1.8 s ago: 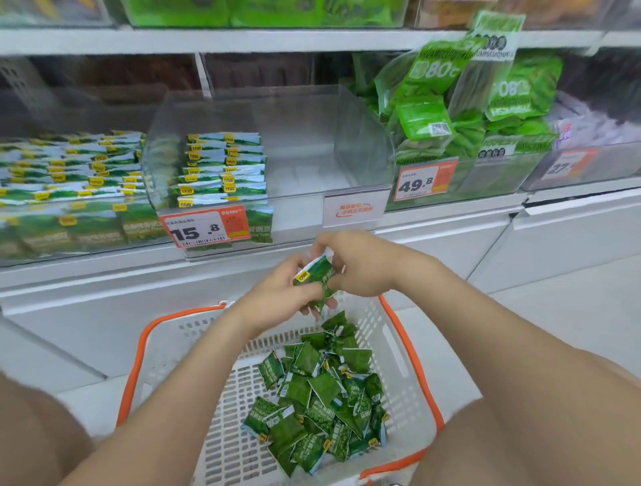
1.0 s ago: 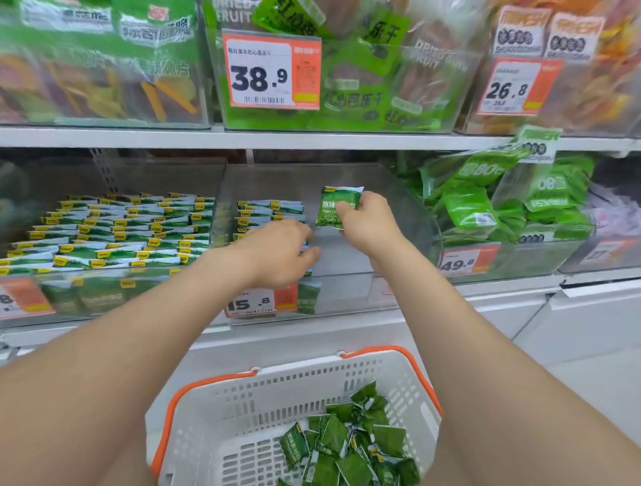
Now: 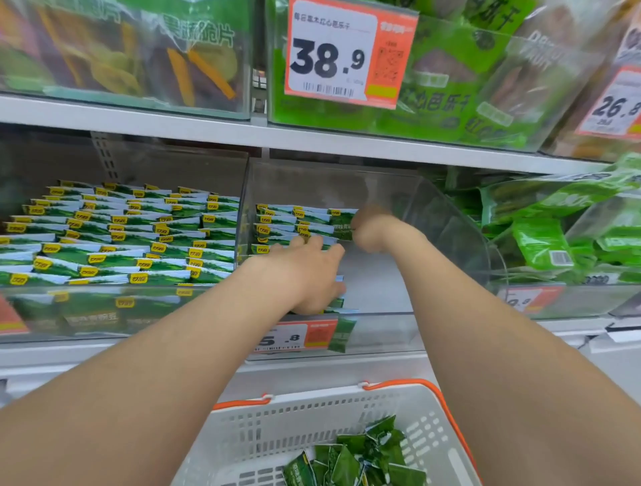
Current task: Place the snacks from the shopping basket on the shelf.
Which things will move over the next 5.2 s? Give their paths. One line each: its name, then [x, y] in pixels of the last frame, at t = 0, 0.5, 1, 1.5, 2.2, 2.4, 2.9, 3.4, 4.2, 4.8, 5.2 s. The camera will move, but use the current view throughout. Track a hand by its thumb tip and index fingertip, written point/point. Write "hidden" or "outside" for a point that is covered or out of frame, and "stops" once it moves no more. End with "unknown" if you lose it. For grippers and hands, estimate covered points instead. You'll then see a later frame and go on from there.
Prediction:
green pea snack packet: hidden hidden hidden hidden [399, 384] [404, 359] [385, 232] [351, 232] [344, 230] stops
left hand: [339, 285]/[332, 256] [404, 346]/[393, 340] outside outside [383, 355]/[379, 356] [389, 312]/[384, 327] [352, 275]/[322, 275] [349, 283]/[319, 283] [352, 275]/[341, 262] outside outside
right hand: [360, 230]/[361, 237] [441, 317]/[421, 319] outside outside [391, 391]/[398, 359] [401, 363]/[406, 335] [382, 230]/[393, 224] [364, 228]/[364, 218] [390, 242]/[365, 229] outside outside

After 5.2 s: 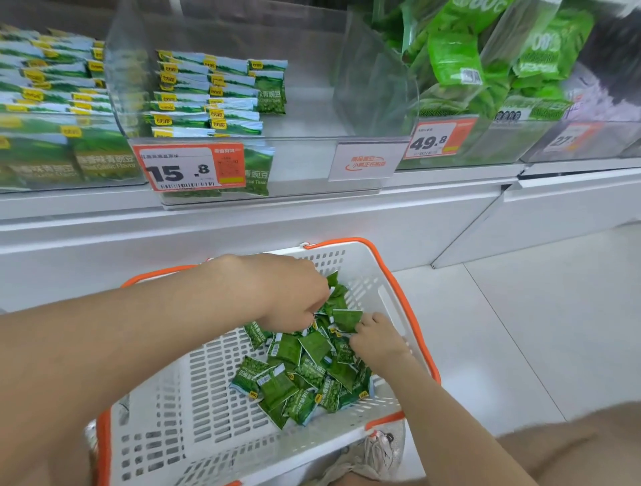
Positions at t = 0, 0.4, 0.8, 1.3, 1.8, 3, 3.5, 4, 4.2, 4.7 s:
green pea snack packet: hidden [300, 276] [303, 172] [287, 98] [282, 90] [271, 94] stops
left hand: [306, 306]/[295, 307] [267, 258]/[285, 256] [288, 194]/[271, 186] [275, 106]/[244, 122] [240, 124]/[219, 142] [253, 106]/[237, 98] [298, 290]/[292, 291] [289, 332]/[282, 342] [281, 325]/[278, 336] [280, 272]/[271, 260]
right hand: [369, 347]/[364, 347] [313, 261]/[315, 276] [300, 188]/[318, 165] [292, 90]/[312, 56] [287, 77]/[300, 62] [290, 68]/[282, 68] [329, 283]/[321, 290] [366, 392]/[330, 382] [337, 373]/[342, 365] [299, 286]/[303, 255]

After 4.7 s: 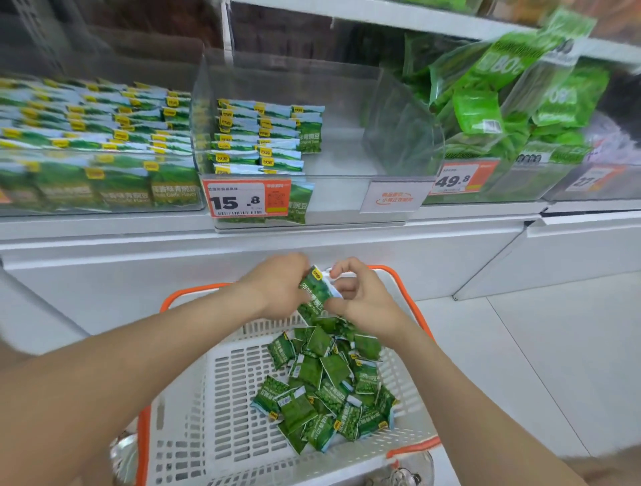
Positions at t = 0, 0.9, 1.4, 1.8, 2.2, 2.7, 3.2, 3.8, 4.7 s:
green pea snack packet: [319, 288] [328, 115] [317, 139] [313, 137] [309, 129] stops
green pea snack packet: hidden hidden hidden hidden hidden hidden hidden [348, 360] [334, 200]
left hand: [311, 293]/[304, 282] [291, 148]/[278, 156] [290, 152]/[274, 171] [291, 152]/[276, 170] [318, 169]/[310, 173] [348, 350]/[349, 357] [342, 344]/[339, 356] [312, 325]/[313, 335] [321, 194]/[314, 206]
right hand: [328, 308]/[333, 279] [332, 107]/[346, 98] [326, 135]/[336, 118] [317, 135]/[350, 102] [349, 150]/[339, 157] [385, 371]/[385, 377] [395, 409]/[382, 401] [368, 356]/[352, 351] [335, 207]/[337, 214]

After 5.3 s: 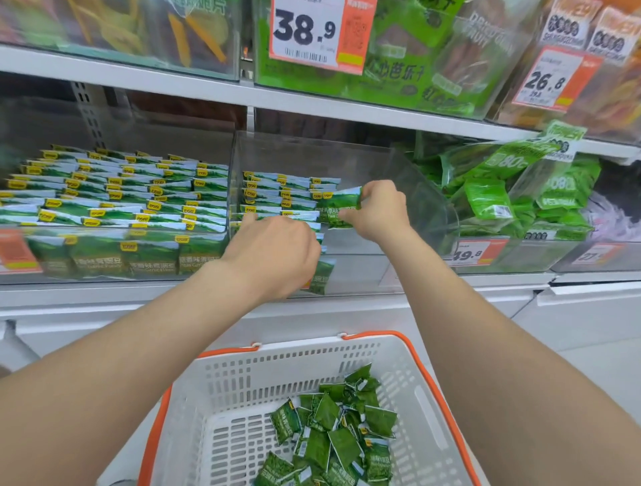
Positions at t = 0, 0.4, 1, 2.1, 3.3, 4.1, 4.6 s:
green pea snack packet: hidden hidden hidden hidden [354, 281] [337, 220] [331, 221]
left hand: [303, 234]/[290, 255] [307, 230]/[286, 252] [317, 229]/[301, 242] [323, 386]/[316, 392] [346, 279]/[345, 273] [321, 281]/[292, 262] [325, 272]/[298, 255]
right hand: [342, 210]/[360, 210] [334, 211]/[353, 195] [363, 203]/[346, 195] [390, 437]/[376, 411] [364, 294]/[360, 280] [348, 219]/[351, 202] [344, 210]/[355, 205]

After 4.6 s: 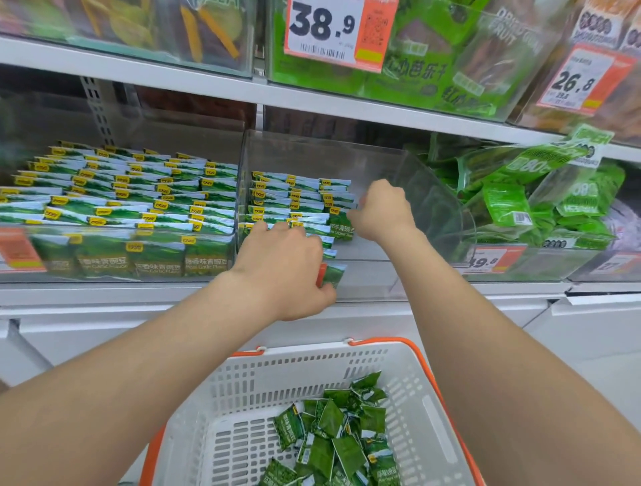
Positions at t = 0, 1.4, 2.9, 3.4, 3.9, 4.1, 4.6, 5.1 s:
green pea snack packet: [367, 383] [360, 384] [359, 216] [343, 232] [345, 227] stops
left hand: [335, 278]/[307, 260] [328, 374]/[316, 377] [325, 280]/[310, 266] [314, 271]/[313, 270] [365, 280]/[373, 271] [379, 345]/[372, 340] [340, 388]/[333, 394] [314, 378]/[322, 380]
right hand: [355, 213]/[367, 209] [376, 390]/[361, 382] [365, 210]/[375, 207] [348, 230]/[363, 226] [410, 256]/[393, 243] [402, 326]/[387, 323] [386, 441]/[371, 414] [367, 392]/[356, 369]

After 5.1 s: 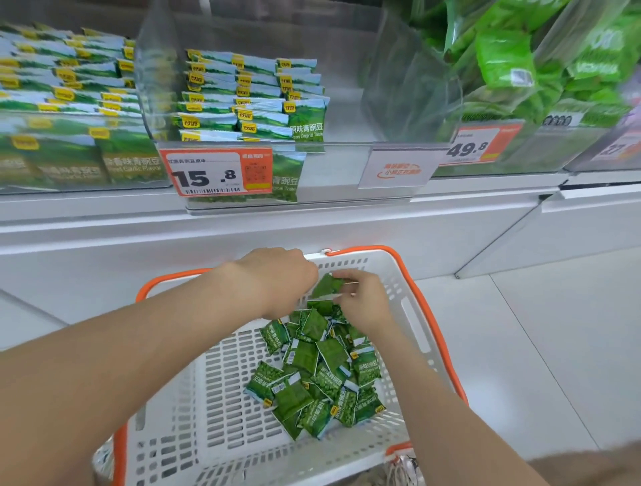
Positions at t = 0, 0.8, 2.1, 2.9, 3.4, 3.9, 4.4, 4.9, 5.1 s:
green pea snack packet: [327, 292] [318, 230] [309, 132] [313, 141] stops
green pea snack packet: hidden hidden hidden hidden hidden [318, 323] [324, 245] [344, 199] [365, 111]
left hand: [283, 285]/[292, 287] [296, 228]/[317, 203] [276, 130]/[253, 165] [324, 296]/[320, 297] [309, 310]/[301, 320] [302, 295]/[296, 302] [300, 230]/[293, 248] [323, 150]/[308, 171] [271, 119]/[275, 118]
right hand: [345, 297]/[334, 278] [319, 232]/[315, 225] [297, 140]/[337, 106] [358, 291]/[353, 302] [363, 360]/[347, 335] [325, 312]/[329, 312] [335, 238]/[326, 218] [336, 197]/[347, 168] [358, 117]/[382, 96]

